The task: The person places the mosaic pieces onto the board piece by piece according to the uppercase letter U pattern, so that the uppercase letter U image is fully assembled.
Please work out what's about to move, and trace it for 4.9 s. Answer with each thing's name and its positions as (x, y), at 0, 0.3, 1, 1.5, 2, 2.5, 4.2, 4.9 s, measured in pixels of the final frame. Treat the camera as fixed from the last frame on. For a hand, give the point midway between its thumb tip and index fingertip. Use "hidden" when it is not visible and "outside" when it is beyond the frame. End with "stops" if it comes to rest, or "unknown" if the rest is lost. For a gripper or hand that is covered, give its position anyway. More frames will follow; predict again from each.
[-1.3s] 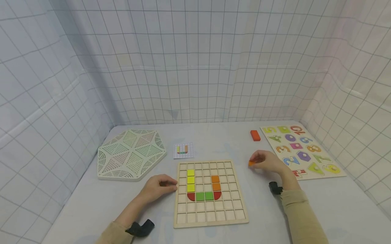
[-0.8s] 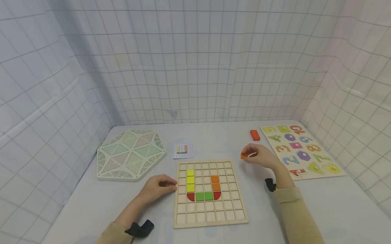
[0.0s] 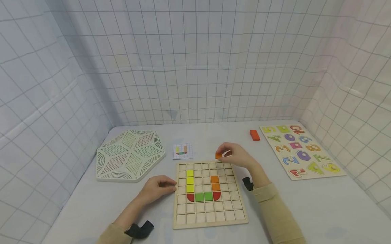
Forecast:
orange square mosaic tile: (218, 156) (216, 160) (215, 165) (214, 168) (215, 169) stops
right hand: (212, 156) (208, 160) (207, 165) (207, 168) stops

